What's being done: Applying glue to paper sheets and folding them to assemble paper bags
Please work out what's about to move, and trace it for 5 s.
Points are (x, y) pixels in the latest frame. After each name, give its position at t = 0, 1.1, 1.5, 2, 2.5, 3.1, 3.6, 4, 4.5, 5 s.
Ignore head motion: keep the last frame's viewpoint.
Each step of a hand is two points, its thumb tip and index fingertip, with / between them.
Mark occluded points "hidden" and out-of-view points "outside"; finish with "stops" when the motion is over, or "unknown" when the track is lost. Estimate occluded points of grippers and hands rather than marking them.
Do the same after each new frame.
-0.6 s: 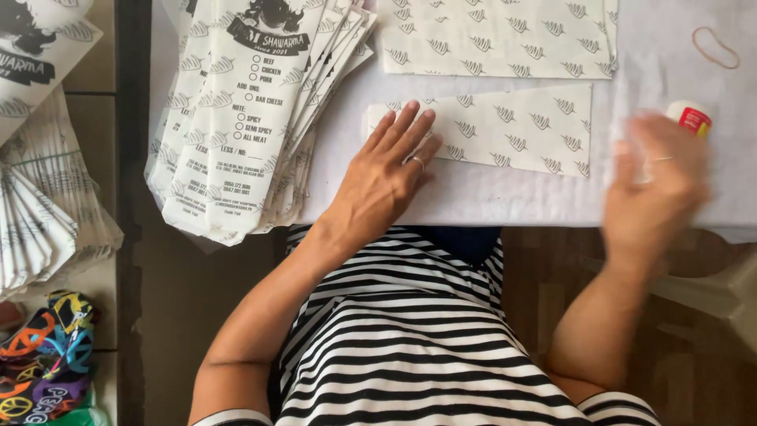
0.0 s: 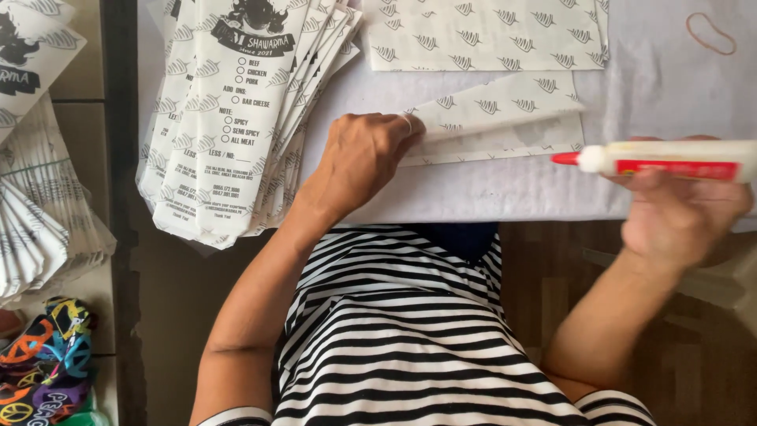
white glue bottle with red tip: (668, 161) (642, 148) (486, 144) (525, 127) (650, 150) (666, 152) (666, 152) (666, 152) (666, 152) (651, 145)
printed shawarma paper bag: (487, 121) (483, 115) (475, 102) (474, 111) (471, 124) (470, 123) (467, 123) (461, 136) (294, 92) (241, 116)
printed shawarma paper bag: (487, 33) (487, 33) (487, 33) (487, 33) (487, 33) (487, 33) (487, 33) (487, 33) (488, 28) (478, 121)
left hand: (418, 131)/(409, 140) (405, 113)/(396, 121) (400, 112)/(392, 117) (410, 136)/(411, 128) (441, 202)/(441, 152) (446, 220)/(444, 150) (433, 208)/(363, 127) (452, 237)/(470, 151) (250, 104)/(219, 64) (408, 156)/(408, 130)
right hand: (640, 169)/(675, 154) (620, 144)/(657, 150) (466, 149)/(490, 142) (527, 135)/(546, 120) (631, 138)/(641, 117) (544, 177)/(587, 110) (528, 172)/(571, 112) (517, 123)/(542, 75) (531, 60)/(512, 34) (633, 121)/(650, 100)

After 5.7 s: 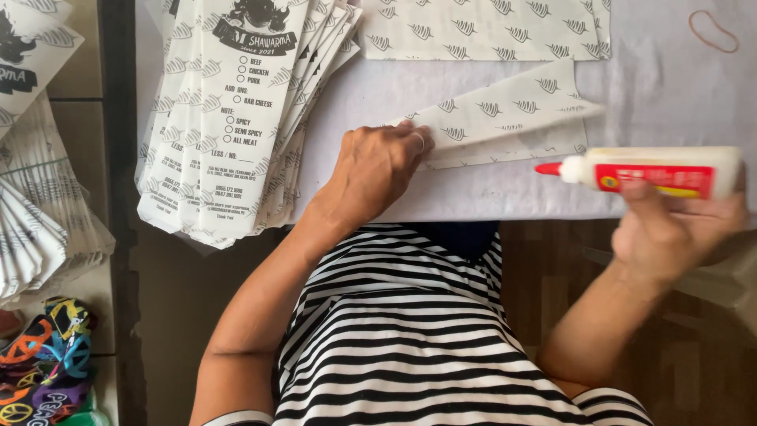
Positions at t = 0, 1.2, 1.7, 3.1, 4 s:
white glue bottle with red tip: (651, 173) (620, 152) (441, 157) (667, 159) (667, 159)
printed shawarma paper bag: (487, 123) (488, 115) (478, 100) (465, 140) (461, 158)
left hand: (424, 132)/(410, 158) (416, 120)/(410, 128) (410, 119)/(405, 123) (433, 225)/(436, 167) (434, 215)/(388, 126)
right hand: (630, 176)/(692, 172) (608, 154)/(667, 140) (428, 165)/(466, 166) (513, 192)/(543, 128) (506, 179)/(560, 108)

